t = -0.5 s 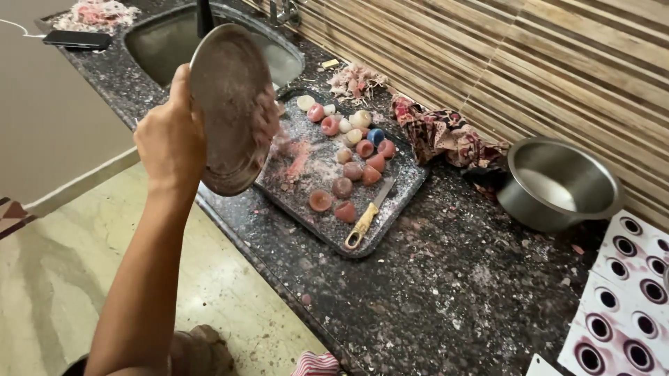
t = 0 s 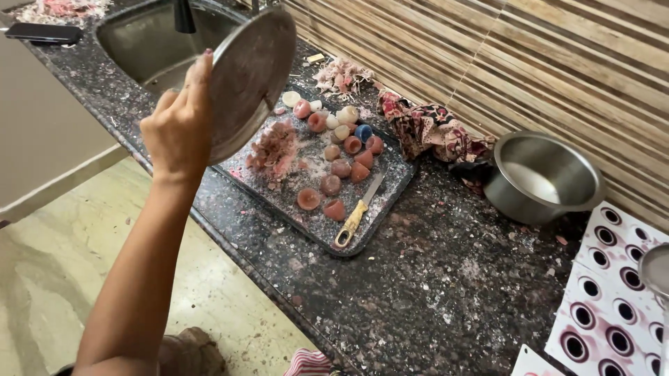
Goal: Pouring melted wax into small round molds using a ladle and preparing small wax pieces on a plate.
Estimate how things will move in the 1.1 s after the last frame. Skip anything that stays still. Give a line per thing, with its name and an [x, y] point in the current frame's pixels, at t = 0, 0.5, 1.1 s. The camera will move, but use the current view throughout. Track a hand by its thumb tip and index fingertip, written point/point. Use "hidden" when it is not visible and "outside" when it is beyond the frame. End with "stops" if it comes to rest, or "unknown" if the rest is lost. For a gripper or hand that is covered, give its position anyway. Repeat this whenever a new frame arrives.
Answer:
round steel plate: [248, 84] [280, 119] [438, 257]
left hand: [192, 86]/[201, 58] [210, 147]/[222, 132] [377, 246]/[367, 217]

